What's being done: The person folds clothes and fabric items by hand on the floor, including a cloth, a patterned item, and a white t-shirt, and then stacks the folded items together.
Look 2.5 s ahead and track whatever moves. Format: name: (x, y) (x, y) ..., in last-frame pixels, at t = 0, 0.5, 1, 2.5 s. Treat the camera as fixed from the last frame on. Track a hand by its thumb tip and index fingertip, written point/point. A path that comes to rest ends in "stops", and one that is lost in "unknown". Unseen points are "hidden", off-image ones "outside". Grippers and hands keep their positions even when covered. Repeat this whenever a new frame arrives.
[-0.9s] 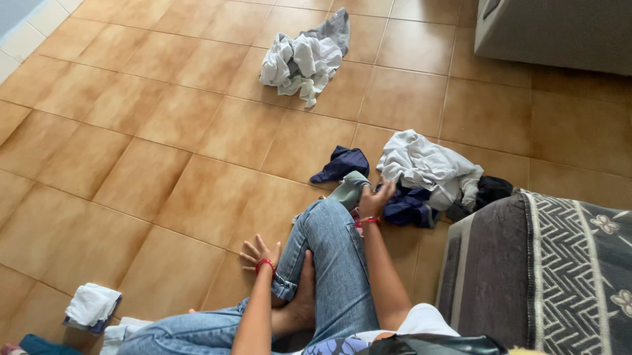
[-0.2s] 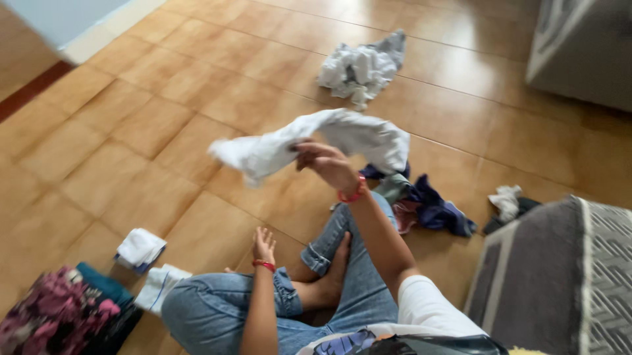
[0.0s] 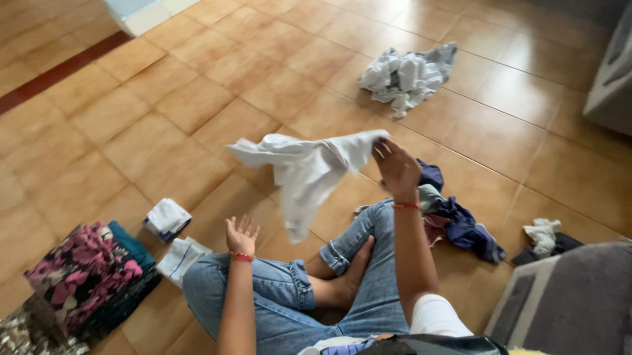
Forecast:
white t-shirt: (308, 170) (288, 205) (302, 209) (285, 184)
left hand: (226, 217)/(234, 213) (244, 210)/(249, 217) (196, 199)/(198, 193) (199, 140)/(179, 131)
right hand: (406, 150)/(385, 138) (370, 184)/(373, 192) (384, 203)/(396, 194) (366, 141)/(374, 126)

